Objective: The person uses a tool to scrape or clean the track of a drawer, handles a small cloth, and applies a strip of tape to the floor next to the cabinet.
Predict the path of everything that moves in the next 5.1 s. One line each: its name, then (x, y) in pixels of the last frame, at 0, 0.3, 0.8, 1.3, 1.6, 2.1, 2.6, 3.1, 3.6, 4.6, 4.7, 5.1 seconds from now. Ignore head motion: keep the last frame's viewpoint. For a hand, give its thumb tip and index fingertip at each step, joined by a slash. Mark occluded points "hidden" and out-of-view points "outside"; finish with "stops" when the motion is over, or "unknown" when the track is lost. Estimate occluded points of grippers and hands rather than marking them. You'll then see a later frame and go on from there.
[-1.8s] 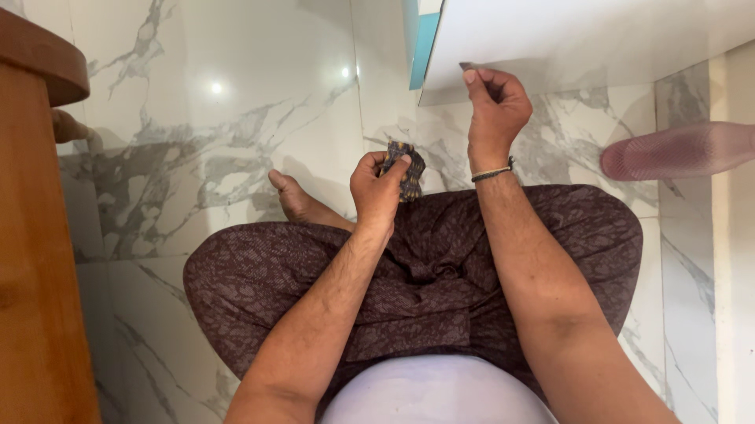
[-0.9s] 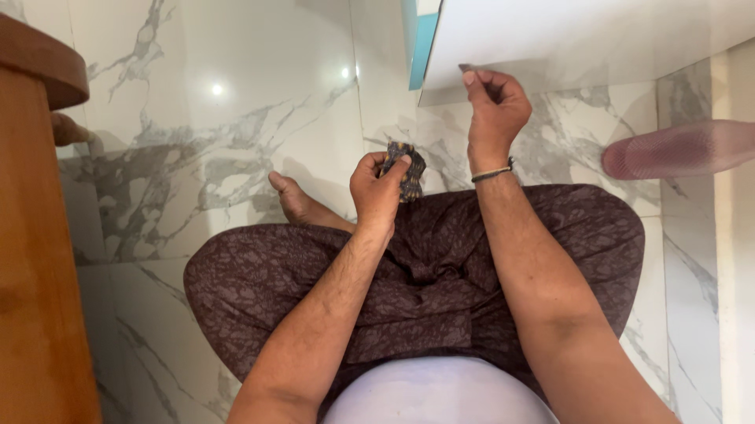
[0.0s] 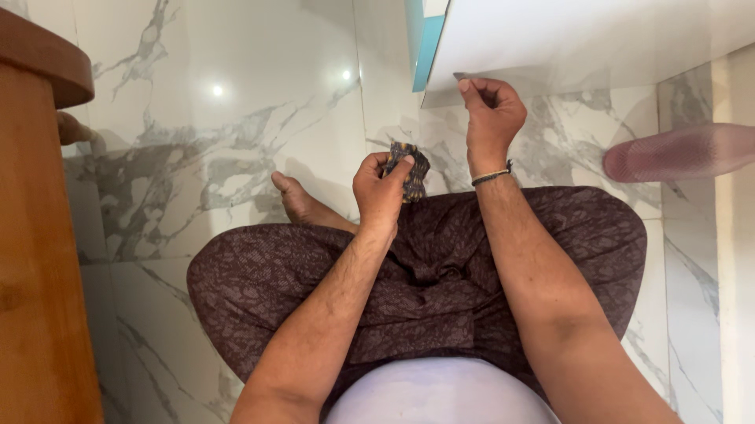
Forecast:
orange-handled knife: (480, 92) (479, 90) (486, 86) (495, 77) (498, 77) (501, 75) (507, 75) (512, 63) (514, 71) (494, 82) (495, 79) (489, 89)
right hand: (466, 82)/(472, 84) (465, 81)/(472, 83) (470, 74)/(477, 75) (478, 67)/(486, 67) (482, 66)/(490, 68) (482, 65)/(491, 67) (488, 59)/(498, 58) (493, 51)/(503, 52) (495, 55)/(505, 55) (478, 71)/(485, 72) (478, 68)/(487, 70) (473, 77)/(480, 78)

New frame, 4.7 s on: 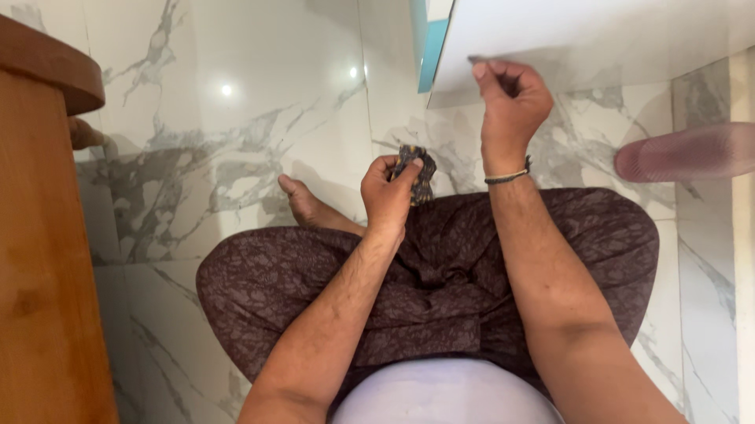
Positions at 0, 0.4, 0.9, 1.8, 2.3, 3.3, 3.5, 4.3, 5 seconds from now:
orange-handled knife: (499, 79) (493, 89) (481, 106) (476, 108) (483, 104) (482, 107) stops
right hand: (481, 68)/(490, 69) (477, 76)/(484, 78) (460, 93)/(468, 95) (455, 96)/(462, 100) (464, 90)/(471, 92) (461, 96)/(468, 100) stops

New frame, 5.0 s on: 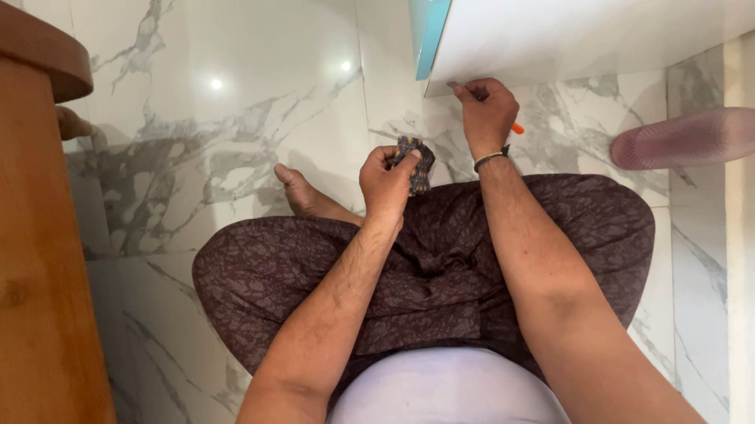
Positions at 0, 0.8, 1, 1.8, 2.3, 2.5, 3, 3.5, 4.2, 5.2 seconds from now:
orange-handled knife: (481, 101) (489, 82) (490, 83) (492, 81) (504, 70) (500, 78) (503, 66) (509, 65) (508, 63) (534, 31)
right hand: (458, 88)/(466, 89) (470, 71)/(479, 70) (470, 69)/(479, 70) (472, 67)/(480, 70) (486, 58)/(495, 59) (481, 64)/(490, 67) (484, 55)/(494, 56) (489, 48)/(498, 50) (487, 46)/(496, 46) (509, 15)/(519, 15)

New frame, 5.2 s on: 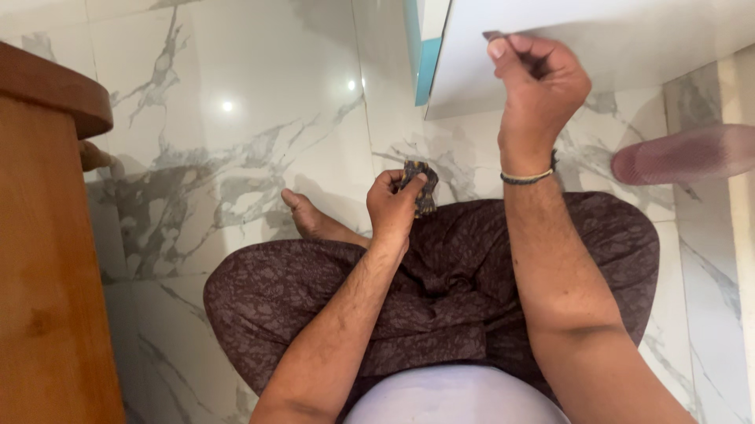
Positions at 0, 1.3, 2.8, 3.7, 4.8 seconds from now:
orange-handled knife: (524, 60) (519, 60) (532, 36) stops
right hand: (499, 47)/(508, 46) (493, 40)/(504, 39) (506, 21)/(517, 17) stops

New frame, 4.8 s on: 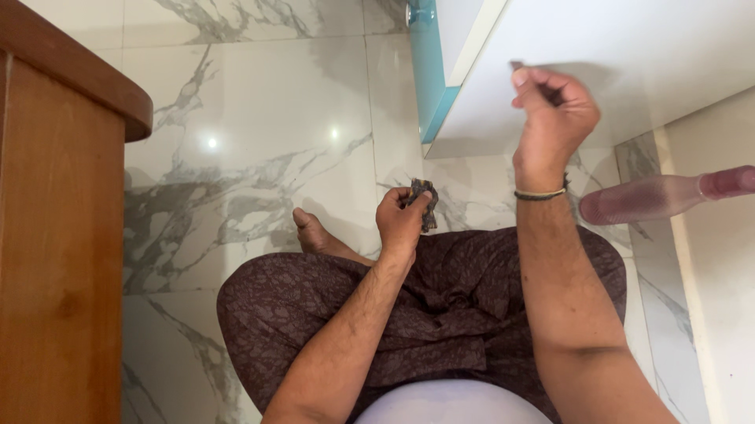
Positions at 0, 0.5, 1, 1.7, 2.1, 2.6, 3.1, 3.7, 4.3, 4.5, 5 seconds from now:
orange-handled knife: (541, 91) (547, 86) (544, 88) (549, 85) (523, 106) (524, 150) (657, 132) (663, 116) (665, 111) (657, 111) (663, 102)
left hand: (428, 192)/(420, 193) (428, 195)/(423, 195) (427, 194)/(421, 195) (428, 193)/(422, 194) (430, 193)/(424, 193) (422, 190)/(415, 191) (414, 190)/(404, 188) stops
right hand: (519, 72)/(529, 71) (530, 71)/(538, 68) (525, 73)/(533, 72) (531, 67)/(539, 68) (502, 90)/(509, 91) (520, 130)/(522, 131) (687, 103)/(688, 104) (702, 79)/(700, 79) (701, 77)/(701, 76) (692, 78)/(694, 77) (706, 64)/(705, 67)

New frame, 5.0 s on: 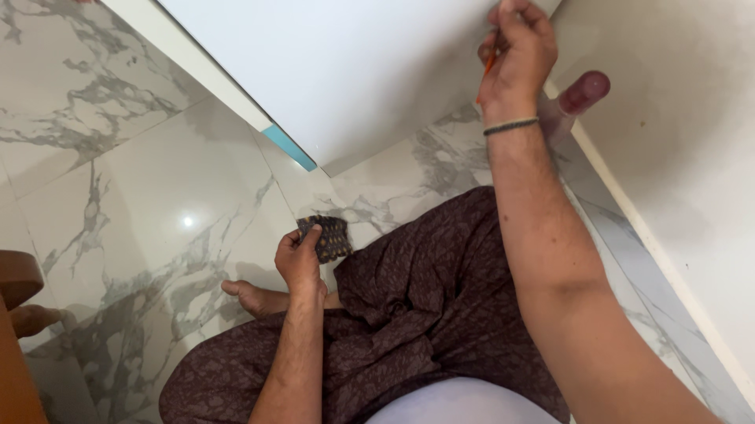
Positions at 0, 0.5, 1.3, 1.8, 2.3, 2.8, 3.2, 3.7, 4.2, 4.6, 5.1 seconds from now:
dark patterned cloth: (327, 237) (329, 237) (333, 231) (345, 240) (317, 236) stops
orange-handled knife: (492, 54) (440, 164) (374, 233) (373, 244) (392, 218) (380, 199) (378, 198) (392, 222) (377, 202) (379, 218) (387, 196)
left hand: (316, 227)/(311, 230) (319, 226)/(313, 227) (331, 232)/(332, 219) (341, 233)/(345, 231) (298, 230)/(309, 230) (311, 224)/(318, 227) (312, 223)/(315, 228) (306, 224)/(304, 222) stops
right hand: (506, 4)/(511, 4) (445, 123)/(447, 120) (357, 219)/(358, 218) (352, 233)/(354, 234) (382, 189)/(378, 190) (377, 174)/(378, 174) (371, 173)/(371, 173) (376, 227)/(365, 194) (353, 191)/(382, 157) (355, 220)/(370, 179) (364, 186)/(385, 162)

